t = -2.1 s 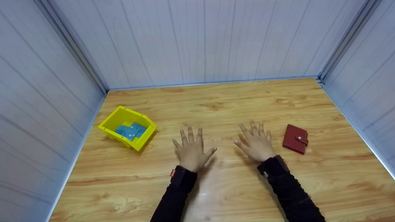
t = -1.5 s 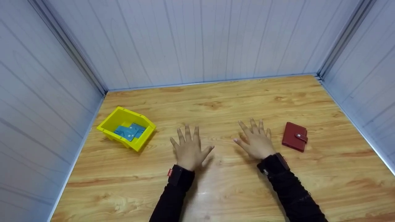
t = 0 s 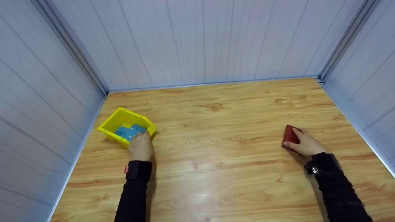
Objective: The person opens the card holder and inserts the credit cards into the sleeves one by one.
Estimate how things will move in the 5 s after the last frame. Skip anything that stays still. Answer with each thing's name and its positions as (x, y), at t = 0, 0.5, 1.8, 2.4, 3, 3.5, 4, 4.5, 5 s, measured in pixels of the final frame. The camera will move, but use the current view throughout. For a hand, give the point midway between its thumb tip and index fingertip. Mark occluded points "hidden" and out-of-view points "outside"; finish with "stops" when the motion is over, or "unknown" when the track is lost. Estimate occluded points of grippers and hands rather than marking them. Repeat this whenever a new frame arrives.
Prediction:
yellow plastic bin: (127, 128) (131, 128) (165, 123) (180, 121) (194, 120) (201, 119) (209, 119) (217, 119) (219, 119)
red card holder: (294, 139) (286, 140) hidden (249, 152) (239, 157) (233, 162) (229, 166) stops
left hand: (146, 136) (150, 135) (184, 133) (198, 131) (212, 131) (220, 134) (230, 137) (235, 137) (238, 136)
right hand: (287, 134) (278, 136) unknown

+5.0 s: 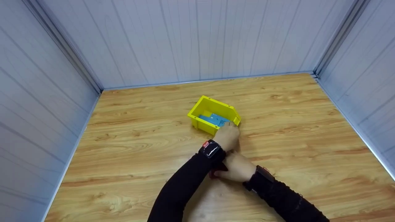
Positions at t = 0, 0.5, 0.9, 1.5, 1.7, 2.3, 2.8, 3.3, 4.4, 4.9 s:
left hand: (233, 132) (230, 129) (220, 141) (214, 161) (214, 162) (214, 163) (214, 164) (214, 163) (215, 163) (227, 167)
right hand: (214, 163) (218, 153) (222, 150) (220, 157) (218, 159) (218, 157) (218, 157) (222, 155) (240, 158) (239, 159)

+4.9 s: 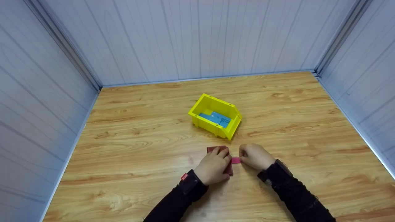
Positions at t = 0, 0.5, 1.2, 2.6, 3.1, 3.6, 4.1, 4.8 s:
red card holder: (220, 162) (220, 161) (213, 162) stops
left hand: (228, 165) (230, 165) (207, 157) (195, 167) stops
right hand: (240, 157) (240, 157) (240, 157) (239, 157) (234, 136) (225, 112) (216, 114) (216, 121)

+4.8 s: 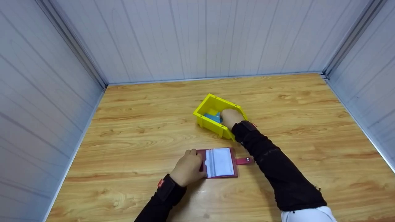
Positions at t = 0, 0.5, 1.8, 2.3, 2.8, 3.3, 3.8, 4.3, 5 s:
blue VIP card: (222, 119) (219, 118) (224, 113) (228, 108) (221, 129) (214, 145) (214, 149) stops
left hand: (199, 166) (199, 167) (199, 167) (199, 167) (199, 167) (200, 167) (200, 166) (203, 151) (206, 147)
right hand: (220, 121) (221, 120) (231, 113) (234, 113) (228, 134) (222, 151) (219, 155) stops

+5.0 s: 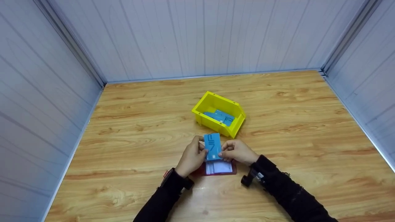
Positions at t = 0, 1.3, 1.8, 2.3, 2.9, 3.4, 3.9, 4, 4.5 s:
blue VIP card: (213, 147) (205, 155) (205, 154) (207, 155) (208, 158) (211, 160) (215, 159) (216, 159) (220, 159)
left hand: (205, 144) (197, 147) (197, 147) (199, 148) (201, 152) (203, 154) (207, 152) (209, 152) (211, 151)

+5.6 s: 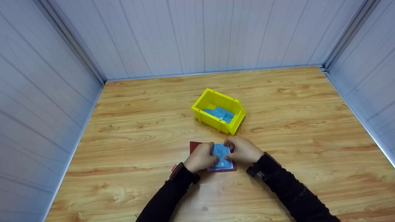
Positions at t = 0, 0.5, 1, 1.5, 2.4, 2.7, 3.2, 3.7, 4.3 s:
left hand: (215, 154) (210, 149) (203, 155) stops
right hand: (223, 151) (224, 151) (223, 151) (224, 151) (231, 118) (225, 110) (221, 115) stops

